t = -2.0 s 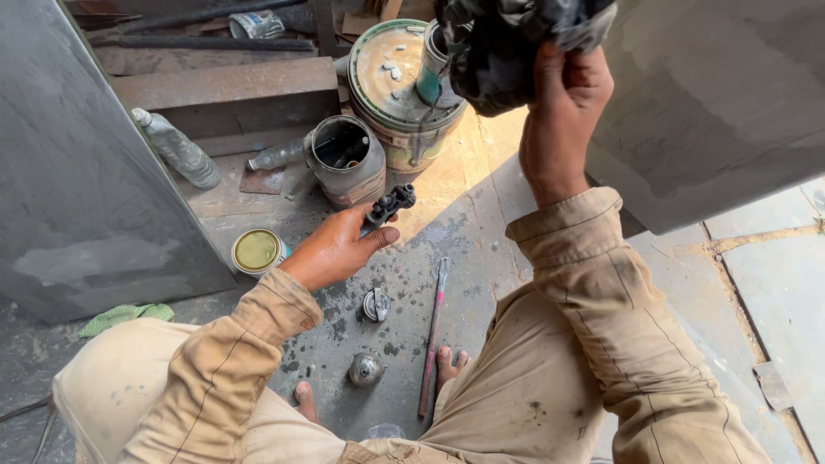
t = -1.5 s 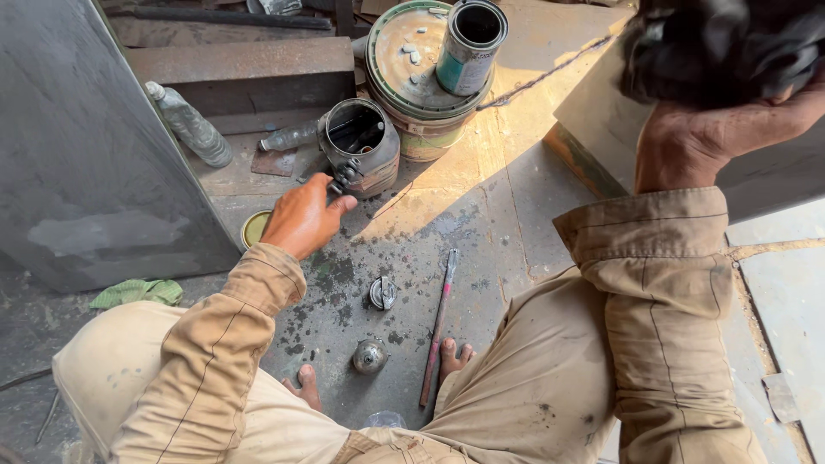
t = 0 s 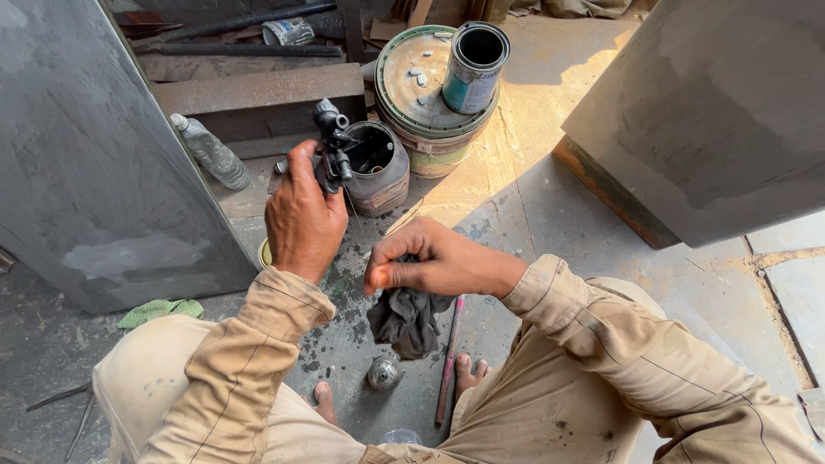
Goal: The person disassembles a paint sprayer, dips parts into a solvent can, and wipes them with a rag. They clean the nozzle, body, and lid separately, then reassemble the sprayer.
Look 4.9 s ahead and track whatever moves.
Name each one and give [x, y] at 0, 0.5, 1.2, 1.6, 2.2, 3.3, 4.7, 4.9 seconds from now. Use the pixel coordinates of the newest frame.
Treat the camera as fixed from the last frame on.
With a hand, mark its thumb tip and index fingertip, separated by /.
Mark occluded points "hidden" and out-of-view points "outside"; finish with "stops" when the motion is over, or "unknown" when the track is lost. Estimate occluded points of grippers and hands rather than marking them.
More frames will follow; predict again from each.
metal spray gun body: [333, 142] [323, 144] [385, 173] [379, 169] [389, 175] [382, 220] [324, 166] [332, 164]
dark grey rag: [407, 316] [528, 163] [417, 229] [409, 227] [416, 254] [425, 211] [388, 177] [361, 175]
left hand: [334, 176]/[311, 142] [337, 170]/[320, 154] [380, 215]/[368, 169] [377, 210]/[366, 165] [365, 217]/[364, 162] [423, 257]/[406, 249] [280, 161]/[387, 160] [294, 168]/[388, 162]
right hand: [372, 285]/[369, 292] [516, 113]/[510, 84] [407, 178]/[404, 178] [405, 182]/[408, 174] [413, 182]/[410, 178] [406, 193]/[403, 177] [419, 188]/[415, 161] [373, 223]/[364, 174]

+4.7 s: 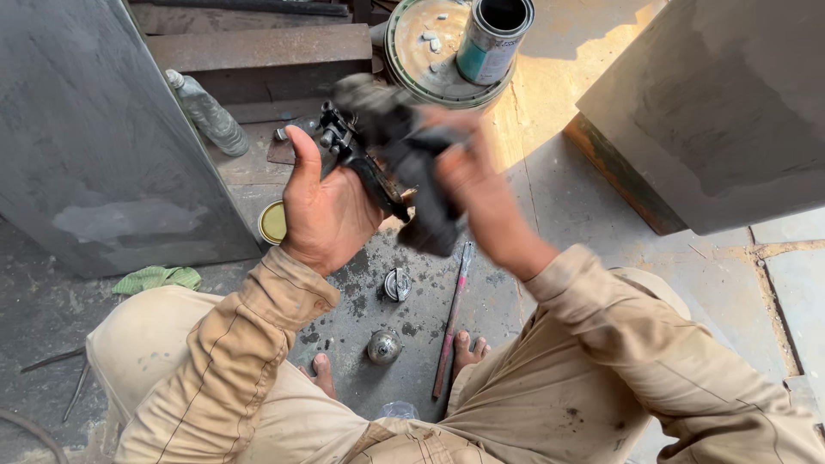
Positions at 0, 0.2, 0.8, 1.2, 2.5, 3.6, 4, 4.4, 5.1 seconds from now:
metal spray gun body: [335, 139] [343, 137] [379, 118] [378, 119] [394, 120] [386, 170] [328, 137] [313, 132] [392, 191]
dark grey rag: [406, 155] [375, 151] [424, 169] [422, 169] [427, 165] [489, 133] [526, 117] [596, 55] [433, 172]
left hand: [288, 131]/[403, 135] [302, 140]/[403, 137] [381, 156]/[389, 155] [373, 154]/[385, 163] [366, 152]/[364, 155] [410, 197]/[425, 181] [344, 156]/[362, 128] [313, 140]/[345, 137] [397, 187]/[416, 211]
right hand: [440, 168]/[436, 139] [385, 204]/[379, 150] [418, 152]/[422, 125] [417, 146]/[416, 137] [428, 157]/[427, 146] [500, 93]/[504, 90] [558, 72]/[568, 66] [614, 62]/[666, 14] [432, 165]/[423, 133]

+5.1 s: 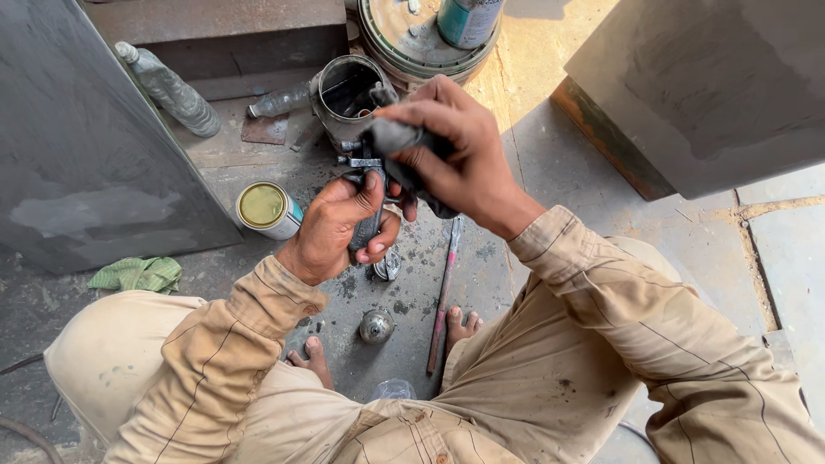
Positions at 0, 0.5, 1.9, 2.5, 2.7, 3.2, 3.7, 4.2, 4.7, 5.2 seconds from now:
metal spray gun body: [367, 174] [372, 210] [388, 176] [366, 189] [350, 165] [372, 194] [369, 175] [342, 160] [377, 190] [367, 196]
dark grey rag: [410, 152] [385, 171] [491, 102] [390, 146] [444, 146] [402, 174] [434, 192] [403, 141] [423, 155] [404, 193]
left hand: [372, 170]/[394, 195] [404, 214]/[412, 222] [354, 199]/[365, 169] [339, 171]/[344, 159] [314, 153]/[319, 150] [345, 166]/[346, 167] [328, 161]/[338, 159] [380, 212]/[361, 195] [411, 232]/[393, 221] [406, 236]/[401, 220]
right hand: [408, 144]/[395, 109] [393, 194]/[361, 158] [524, 25]/[510, 30] [380, 191]/[386, 164] [440, 157]/[457, 149] [368, 173]/[367, 143] [418, 155]/[424, 137] [423, 130]/[401, 79] [405, 100]/[396, 101] [373, 179]/[364, 152]

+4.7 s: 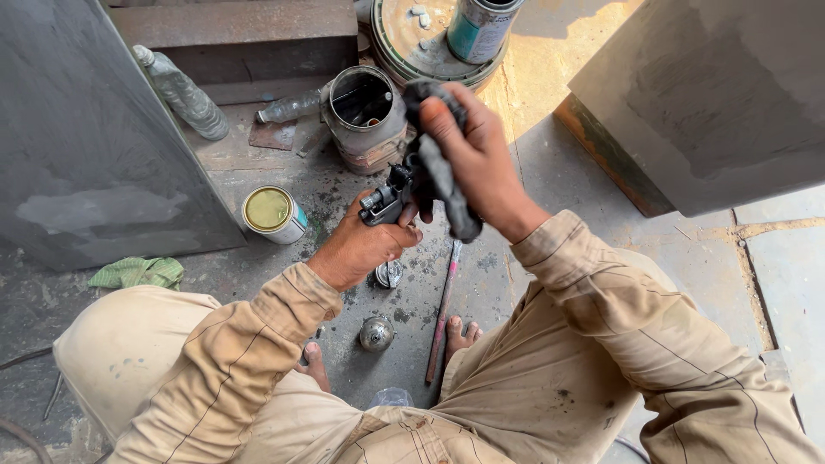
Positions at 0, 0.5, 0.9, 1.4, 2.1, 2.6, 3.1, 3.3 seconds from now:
metal spray gun body: [392, 193] [380, 199] [379, 161] [371, 163] [368, 160] [374, 162] [387, 201] [378, 184]
dark grey rag: [441, 161] [421, 196] [497, 129] [417, 220] [483, 165] [464, 154] [424, 199] [417, 188]
left hand: [423, 236]/[406, 224] [417, 239]/[412, 224] [369, 193]/[367, 159] [374, 192]/[356, 172] [364, 184]/[363, 158] [367, 187]/[368, 161] [379, 213]/[381, 185] [376, 197]/[374, 177]
right hand: [427, 106]/[416, 107] [392, 181]/[384, 155] [512, 72]/[503, 48] [390, 184]/[392, 161] [467, 103]/[469, 80] [455, 129]/[448, 73] [411, 186]/[404, 153] [403, 171]/[403, 139]

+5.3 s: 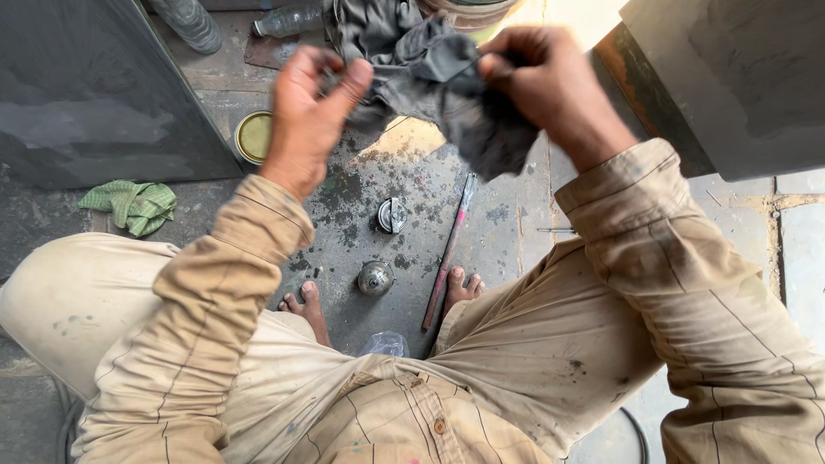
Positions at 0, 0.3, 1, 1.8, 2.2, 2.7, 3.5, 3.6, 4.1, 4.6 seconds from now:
metal spray gun body: hidden [301, 81] [239, 231] [239, 231] hidden hidden hidden hidden hidden hidden
dark grey rag: [432, 84] [434, 95] [374, 261] [393, 178] [317, 47] [343, 105] [320, 77] [322, 82] [313, 72] [341, 107]
metal sprayer paint cup: [375, 277] [375, 277] hidden hidden [399, 79] [371, 75] [367, 53] [368, 58] [365, 58] [365, 69]
left hand: [369, 74]/[354, 63] [347, 98]/[330, 85] [323, 262]/[314, 241] [389, 173]/[374, 180] [331, 63]/[348, 50] [321, 77]/[358, 74] [310, 62]/[364, 58] [311, 62]/[360, 52] [310, 59]/[360, 52] [315, 64]/[357, 61]
right hand: [480, 62]/[477, 57] [522, 48]/[515, 54] [422, 168]/[444, 149] [452, 73]/[465, 59] [389, 132]/[400, 105] [404, 87]/[407, 84] [382, 105]/[379, 77] [387, 84]/[397, 66] [389, 81]/[379, 50] [409, 89]/[408, 83]

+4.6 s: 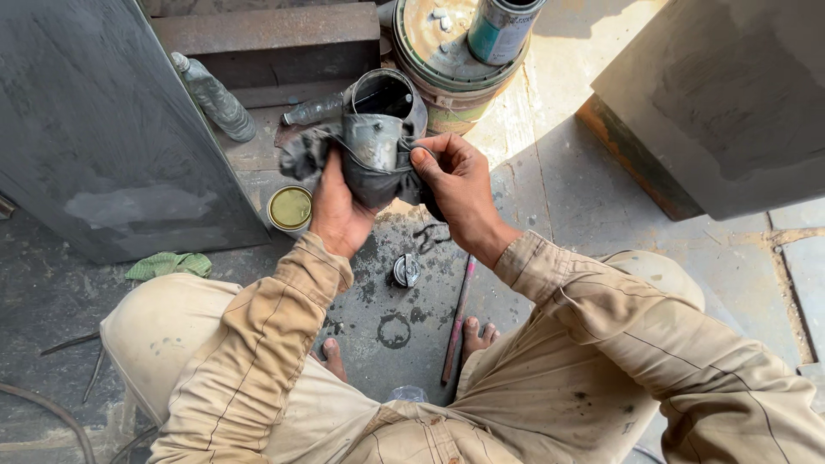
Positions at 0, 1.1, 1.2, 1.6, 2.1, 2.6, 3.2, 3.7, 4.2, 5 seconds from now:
dark grey rag: [355, 174] [336, 144] [339, 150] [345, 147] [350, 151] [347, 144] [323, 139] [334, 137] [357, 157] [370, 158]
metal sprayer paint cup: [374, 148] [369, 147] [363, 139] [383, 145] [403, 160] [393, 152] [385, 152] [393, 149] [425, 106] [321, 104]
left hand: [332, 142]/[366, 136] [358, 144]/[360, 136] [336, 135]/[352, 130] [357, 143]/[387, 143] [373, 154]/[394, 138] [379, 162]/[390, 152] [350, 145]/[363, 132] [368, 157]/[377, 137] [362, 158]/[352, 138] [258, 118]/[318, 92]
right hand: [409, 156]/[408, 151] [400, 180]/[399, 164] [414, 156]/[419, 146] [398, 151]/[400, 141] [436, 125]/[433, 138] [396, 156]/[407, 151] [405, 154]/[404, 116] [393, 173]/[404, 105] [425, 129]/[435, 84] [397, 176]/[417, 101]

